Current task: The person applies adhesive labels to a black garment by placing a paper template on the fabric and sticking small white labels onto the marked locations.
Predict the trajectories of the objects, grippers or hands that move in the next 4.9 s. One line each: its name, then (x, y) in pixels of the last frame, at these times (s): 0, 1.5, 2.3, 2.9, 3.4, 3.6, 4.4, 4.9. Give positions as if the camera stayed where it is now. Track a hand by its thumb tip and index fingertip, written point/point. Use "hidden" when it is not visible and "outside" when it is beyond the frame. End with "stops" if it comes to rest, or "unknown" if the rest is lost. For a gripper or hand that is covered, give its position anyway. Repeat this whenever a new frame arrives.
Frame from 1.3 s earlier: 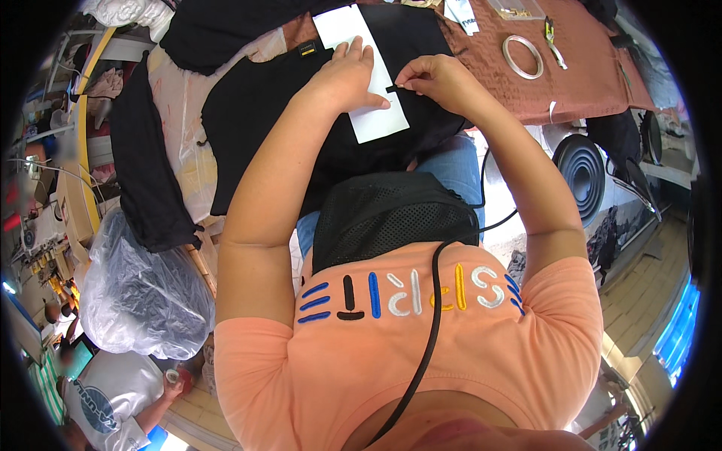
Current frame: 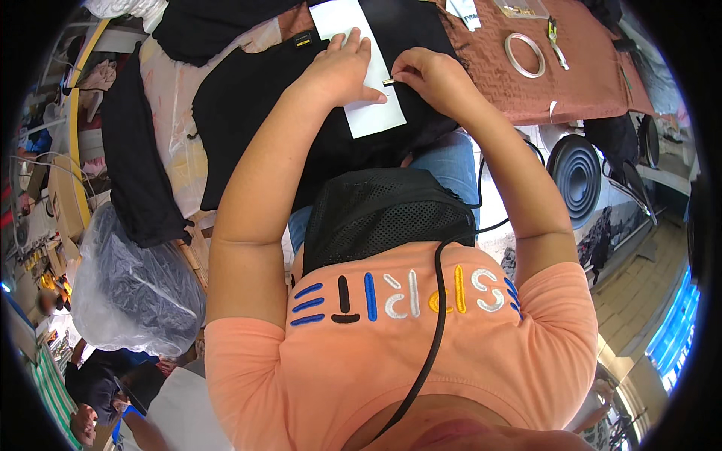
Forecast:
white paper template: (361, 68) (356, 54) outside outside outside outside hidden hidden
white adhesive tape strip: (553, 110) (553, 110) (553, 110) (553, 110) (553, 110) (553, 110) (563, 119) (391, 139)
left hand: (377, 100)/(363, 40) (358, 55)/(339, 17) (354, 83)/(347, 55) (295, 72)/(295, 51) (316, 71)/(318, 52) (335, 73)/(338, 53) (345, 91)/(348, 68) (378, 134)/(381, 122)
right hand: (400, 76)/(401, 69) (404, 107)/(408, 100) (383, 56)/(385, 42) outside outside outside (563, 124)/(561, 132) (411, 167)/(398, 154)

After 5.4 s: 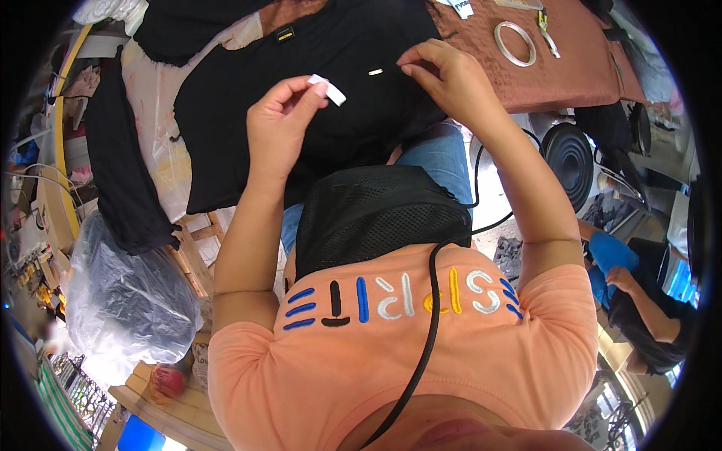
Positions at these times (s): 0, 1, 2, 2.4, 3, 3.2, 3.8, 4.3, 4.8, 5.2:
white adhesive tape strip: (328, 90) (312, 85) (342, 76) (374, 68) (373, 74) (375, 74) (374, 74) (373, 73) (372, 71) (375, 78)
left hand: (323, 89)/(322, 82) (306, 84)/(305, 77) (340, 76)/(334, 55) (373, 63)/(371, 63) (369, 66)/(364, 60) (372, 66)/(368, 60) (366, 65)/(364, 59) (368, 65)/(364, 59) (357, 60)/(360, 44) (334, 87)/(376, 72)
right hand: (407, 73)/(406, 63) (379, 74)/(382, 68) (385, 83)/(384, 68) (391, 92)/(391, 85) (386, 92)/(388, 86) (386, 92)/(390, 86) (384, 92)/(388, 87) (384, 91)/(390, 87) (385, 88)/(388, 86) (390, 91)/(385, 85)

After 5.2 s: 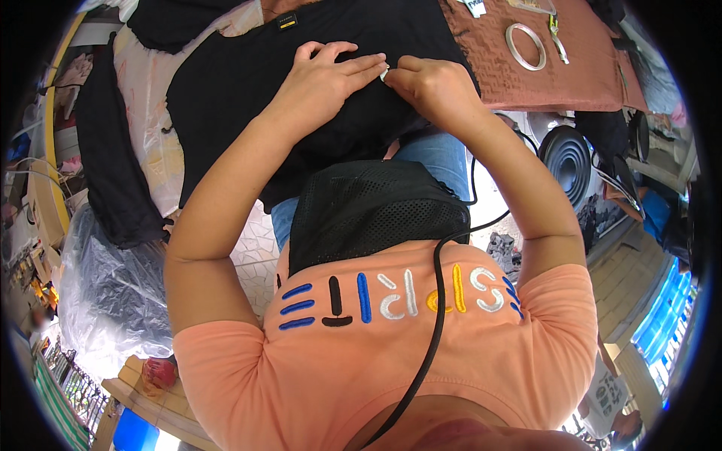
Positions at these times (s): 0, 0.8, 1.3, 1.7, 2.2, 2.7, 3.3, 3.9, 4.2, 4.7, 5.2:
right hand: (397, 87)/(392, 80) (396, 66)/(396, 59) (394, 63)/(391, 57) (398, 68)/(398, 59) (406, 64)/(412, 58) (430, 45)/(434, 42) (445, 45)/(448, 44) (398, 65)/(393, 43) (436, 88)/(432, 60) (501, 193)/(484, 159) (552, 417)/(553, 421)

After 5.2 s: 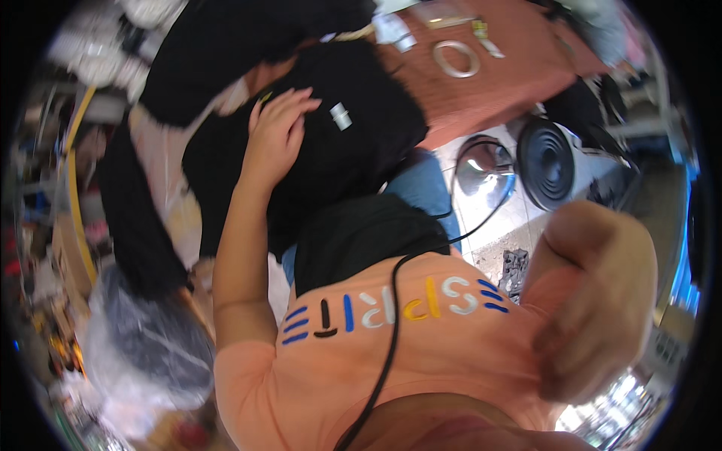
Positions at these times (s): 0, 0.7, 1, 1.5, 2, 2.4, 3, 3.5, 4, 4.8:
black shirt with yellow neck label: (310, 152) (310, 152) (310, 152) (310, 152) (310, 152) (310, 152) (310, 152) (310, 152) (289, 155) (343, 131)
left hand: (297, 121)/(314, 104) (320, 145)/(330, 116) (314, 146)/(331, 118) (314, 148)/(333, 121) (314, 149)/(338, 127) (317, 148)/(338, 129) (316, 149)/(339, 131) (228, 146)/(216, 125) (176, 173)/(162, 168) (292, 99)/(295, 78)
right hand: (557, 359)/(563, 365) (347, 129)/(344, 118) (344, 134)/(340, 124) (338, 130)/(342, 124) (350, 116)/(347, 112) (344, 115)/(342, 110) (341, 116)/(339, 110) (361, 74)/(355, 66) (331, 91)/(325, 64) (501, 102)/(507, 104)

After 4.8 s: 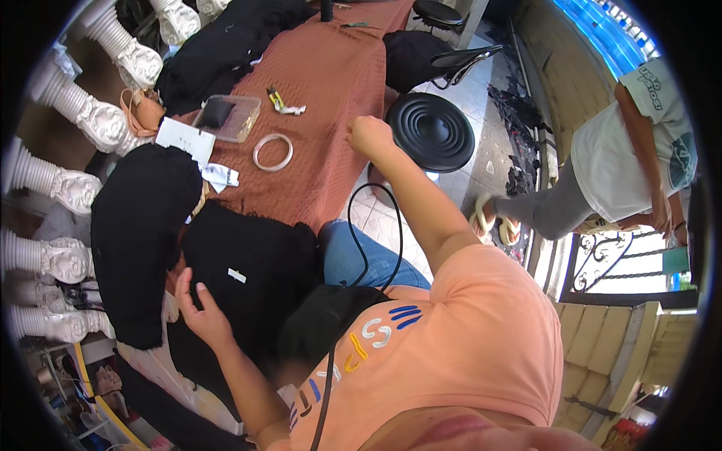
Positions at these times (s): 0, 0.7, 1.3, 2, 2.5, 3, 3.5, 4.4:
black shirt with yellow neck label: (243, 299) (243, 299) (243, 299) (243, 299) (225, 313) (220, 316) (217, 326) (231, 326)
sewing needle with black thread: (347, 135) (228, 256) (280, 134) (269, 123) (224, 177) (189, 256) (192, 254) hidden
left hand: (198, 287)/(188, 271) (242, 276)/(248, 267) (235, 305)/(237, 298) (226, 294)/(220, 285) (211, 265)/(202, 265) (203, 260)/(199, 262) (231, 273)/(229, 275) (235, 274)/(233, 279)
right hand: (343, 140)/(350, 135) (236, 254)/(227, 255) (289, 118)/(284, 109) (264, 108)/(256, 93) (228, 174)/(224, 171) (192, 250)/(190, 251) (196, 251)/(194, 251) (231, 249)/(233, 258)

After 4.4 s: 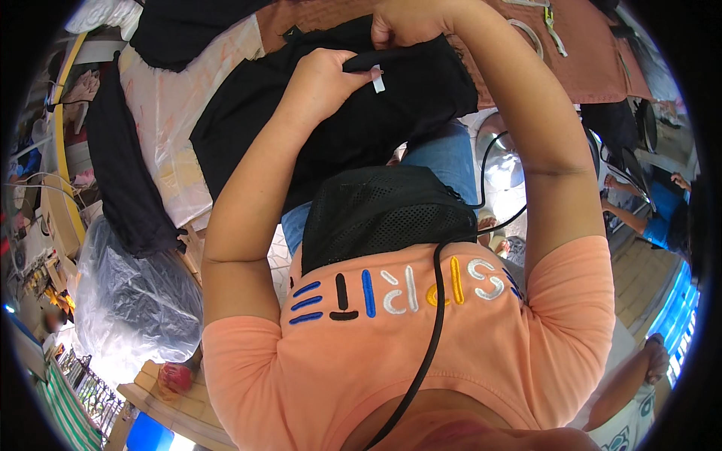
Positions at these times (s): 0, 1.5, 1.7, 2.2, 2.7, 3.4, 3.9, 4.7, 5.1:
black shirt with yellow neck label: (336, 126) (348, 121) (353, 120) (348, 125) (347, 128) (352, 128) (356, 127) (359, 125) (361, 119)
sewing needle with black thread: hidden hidden hidden (382, 68) (390, 57) (469, 23) (588, 74) (397, 74) (395, 62)
left hand: (381, 74)/(363, 73) (384, 75)/(371, 71) (388, 74)/(374, 70) (387, 70)/(363, 64) (386, 69)/(370, 61) (386, 67)/(346, 54) (387, 70)/(346, 54) (389, 76)/(378, 70) (388, 76)/(376, 68)
right hand: (402, 49)/(388, 57) (390, 32)/(368, 15) (393, 80)/(394, 68) (393, 71)/(391, 62) (398, 54)/(398, 51) (485, 18)/(492, 11) (622, 64)/(650, 72) (409, 81)/(404, 74) (405, 73)/(403, 66)

